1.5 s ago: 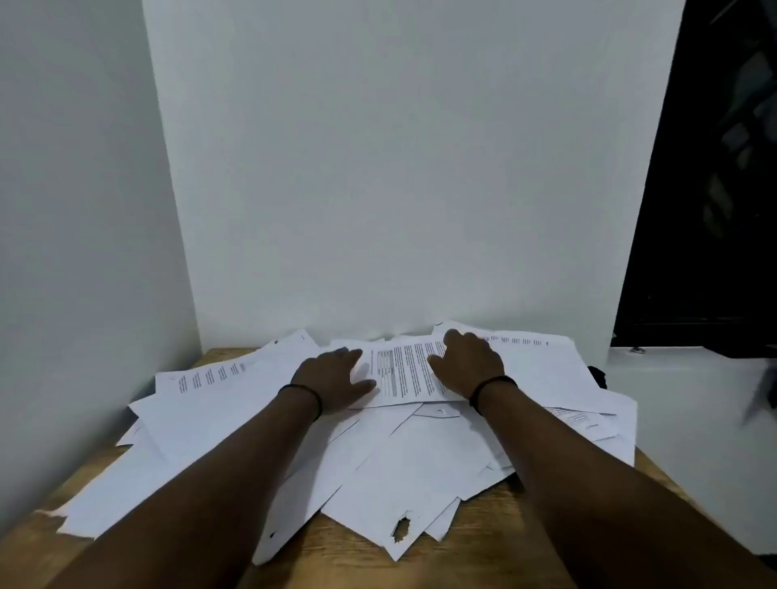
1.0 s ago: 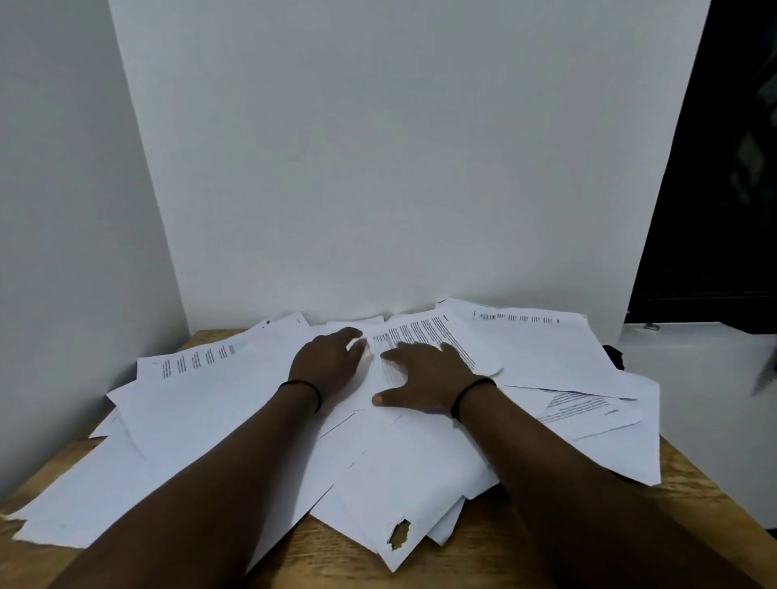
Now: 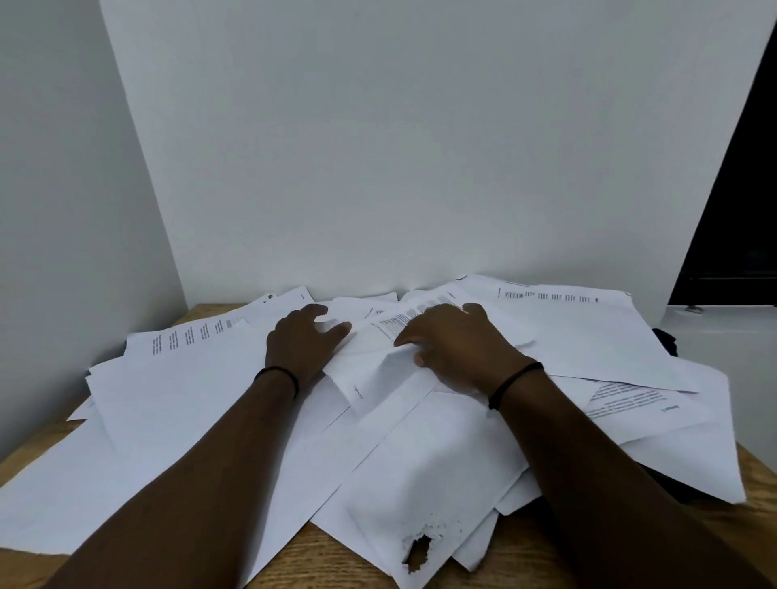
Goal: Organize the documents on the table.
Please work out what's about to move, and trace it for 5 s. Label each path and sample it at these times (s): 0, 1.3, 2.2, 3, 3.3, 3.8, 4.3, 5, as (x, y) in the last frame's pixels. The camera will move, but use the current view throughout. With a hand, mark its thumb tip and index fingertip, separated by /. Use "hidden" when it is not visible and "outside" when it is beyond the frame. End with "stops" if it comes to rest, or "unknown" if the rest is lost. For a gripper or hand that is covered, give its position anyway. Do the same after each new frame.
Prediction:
printed paper sheet: (419, 340) (459, 369) (444, 441) stops
printed paper sheet: (188, 391) (202, 389) (416, 234) (446, 343) (444, 345) (468, 387) stops
printed paper sheet: (194, 335) (194, 335) (194, 335) (217, 352) (222, 352) (344, 338) (403, 320) (390, 317)
left hand: (345, 323)/(326, 311) (304, 343)/(300, 336) (356, 273)/(270, 214) (334, 335)/(311, 317) (308, 340)/(305, 341) (334, 276)/(345, 290) (328, 312)/(301, 308) (310, 310)/(316, 300)
right hand: (424, 353)/(397, 342) (429, 350)/(423, 363) (471, 261)/(479, 276) (428, 350)/(443, 343) (433, 346)/(445, 344) (355, 340)/(369, 329) (453, 310)/(451, 297) (464, 317)/(434, 295)

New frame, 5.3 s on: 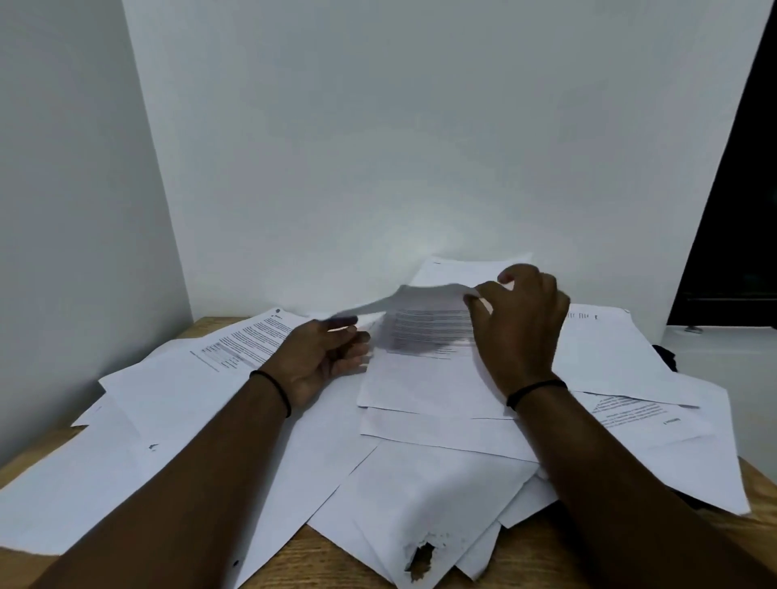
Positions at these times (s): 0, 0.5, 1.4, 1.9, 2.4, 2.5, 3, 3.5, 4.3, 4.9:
printed paper sheet: (431, 364) (431, 364) (431, 364) (500, 242) (623, 161) hidden hidden hidden hidden hidden
printed paper sheet: (425, 310) (421, 313) (415, 348) (418, 309) (457, 163) (461, 271) (454, 294) (378, 367) (366, 381) (373, 411)
printed paper sheet: (609, 359) (609, 359) (609, 359) (609, 359) (609, 359) (609, 359) (609, 359) (609, 359) (573, 357) (359, 323)
left hand: (352, 334)/(360, 328) (380, 345)/(371, 342) (399, 354)/(404, 344) (371, 319)/(380, 290) (364, 185)/(363, 168) (373, 227)/(373, 212) (383, 288)/(378, 269) (321, 345)/(315, 337) (313, 363)/(319, 359) (336, 348)/(343, 340)
right hand: (478, 298)/(481, 300) (452, 325)/(446, 319) (431, 327)/(421, 321) (469, 287)/(475, 281) (504, 180)/(507, 173) (492, 247)/(497, 234) (476, 299)/(481, 282) (477, 334)/(474, 324) (492, 332)/(485, 337) (434, 356)/(409, 350)

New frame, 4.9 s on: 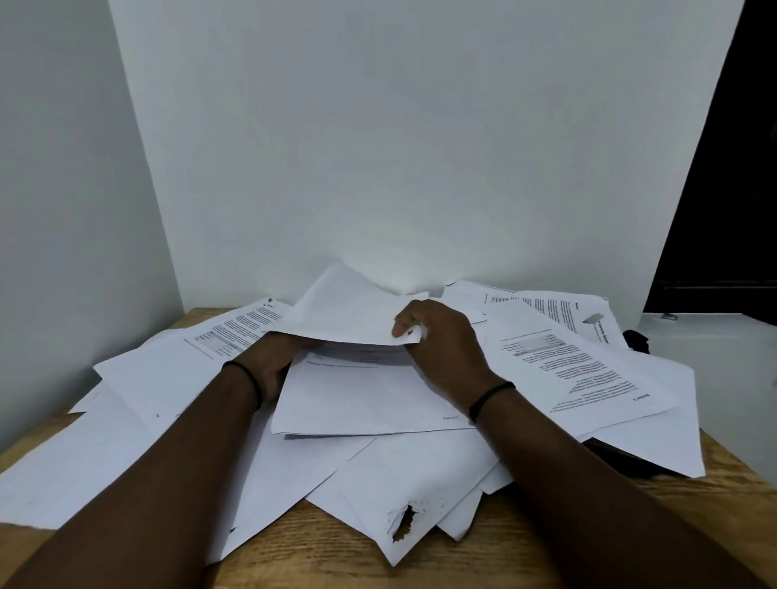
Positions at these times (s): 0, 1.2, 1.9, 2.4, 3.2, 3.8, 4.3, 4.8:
printed paper sheet: (364, 391) (369, 397) (369, 397) (369, 397) (406, 384) hidden hidden hidden
printed paper sheet: (350, 310) (349, 242) (385, 266) (390, 362) (420, 244) (415, 278) (433, 360) (445, 402)
printed paper sheet: (285, 474) (285, 474) (285, 474) (285, 474) (285, 474) (285, 474) (285, 474) (316, 429)
left hand: (328, 335)/(334, 327) (291, 252)/(297, 251) (317, 283)/(301, 314) (328, 346)/(299, 347) (341, 284)/(351, 274) (332, 279)/(341, 307) (338, 359)/(289, 361) (326, 357)/(294, 352)
right hand: (423, 341)/(399, 336) (431, 300)/(465, 262) (437, 295)/(439, 306) (432, 341)/(450, 351) (461, 270)/(464, 255) (470, 292)/(479, 279) (482, 339)/(482, 319) (348, 379)/(352, 346)

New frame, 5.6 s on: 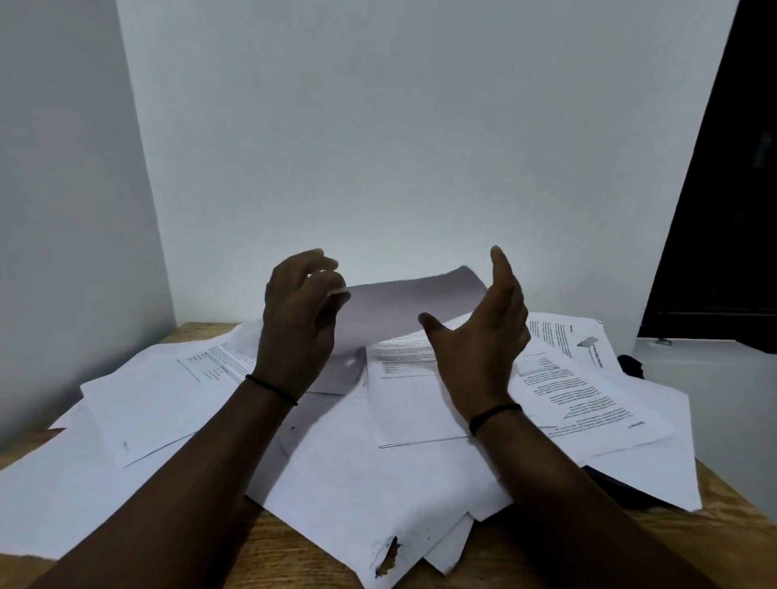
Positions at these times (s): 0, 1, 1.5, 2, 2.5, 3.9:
printed paper sheet: (382, 316) (348, 353) (395, 354) (424, 372) (422, 285) (413, 400)
printed title sheet with torn corner: (364, 480) (364, 480) (364, 480) (364, 480) hidden (314, 419)
left hand: (336, 288)/(338, 285) (313, 346)/(316, 333) (348, 329)/(345, 349) (384, 352)/(381, 362) (350, 307)/(359, 282) (321, 377)/(320, 359)
right hand: (420, 319)/(493, 256) (426, 375)/(384, 377) (470, 352)/(477, 321) (471, 362)/(489, 361) (461, 299)/(462, 295) (418, 358)/(416, 344)

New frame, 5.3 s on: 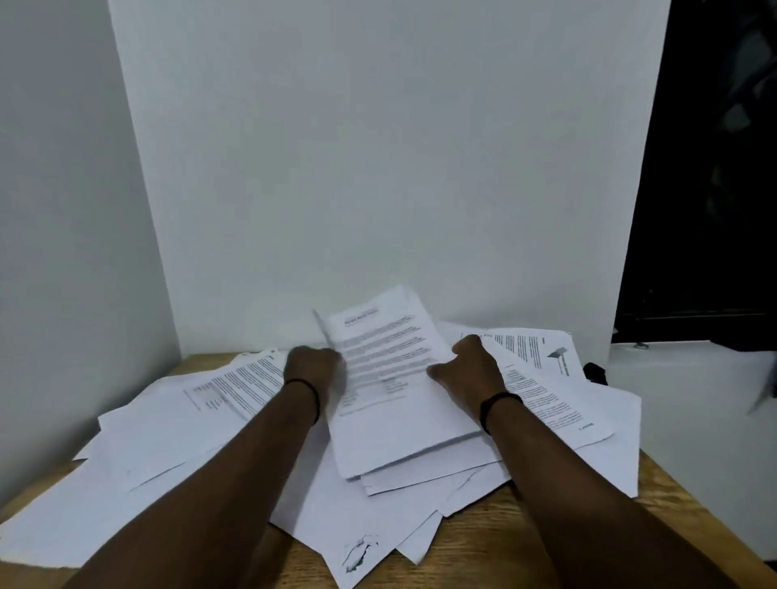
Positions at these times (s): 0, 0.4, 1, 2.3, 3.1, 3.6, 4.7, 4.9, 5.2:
printed title sheet with torn corner: (386, 379) (407, 402) (395, 278) (382, 399) hidden hidden hidden hidden hidden
printed paper sheet: (200, 407) (200, 407) (200, 407) (195, 416) (360, 379) (378, 402) (352, 335) (357, 329) (389, 349)
right hand: (431, 369)/(454, 354) (460, 388)/(470, 378) (433, 271)/(454, 265) (368, 376)/(365, 382) (403, 363)/(407, 369) (424, 371)/(450, 365) (407, 331)/(418, 305) (414, 334)/(422, 315) (436, 338)/(439, 321)

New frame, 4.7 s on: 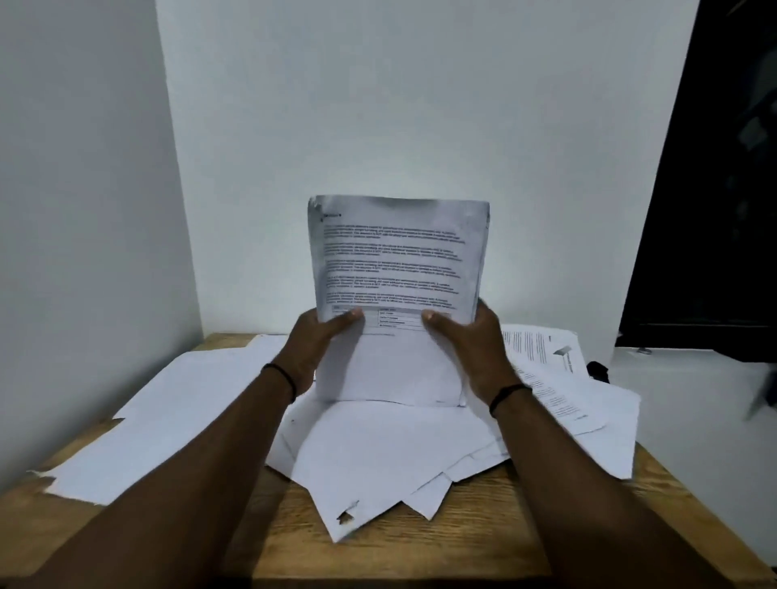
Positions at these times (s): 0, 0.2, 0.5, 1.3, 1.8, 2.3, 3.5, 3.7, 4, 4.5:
printed paper sheet: (397, 304) (399, 300) (419, 322) (422, 366) (405, 435) (405, 435) hidden hidden hidden hidden
printed paper sheet with torn corner: (370, 455) (370, 455) (370, 455) (306, 398) (317, 261) (392, 278) (418, 299) (416, 248) (424, 318) (404, 379)
left hand: (365, 311)/(360, 300) (371, 309)/(366, 304) (347, 346)/(325, 373) (299, 325)/(286, 320) (290, 240)/(284, 244) (336, 221)/(324, 253) (376, 307)/(379, 294) (374, 263)/(379, 248) (389, 343)/(387, 331) (318, 360)/(299, 364)
right hand: (425, 316)/(435, 294) (430, 320)/(438, 303) (450, 326)/(453, 310) (451, 363)/(468, 354) (384, 395)/(393, 311) (448, 270)/(451, 270) (458, 299)/(455, 316) (451, 256)/(456, 253) (447, 342)/(453, 330) (455, 382)/(473, 359)

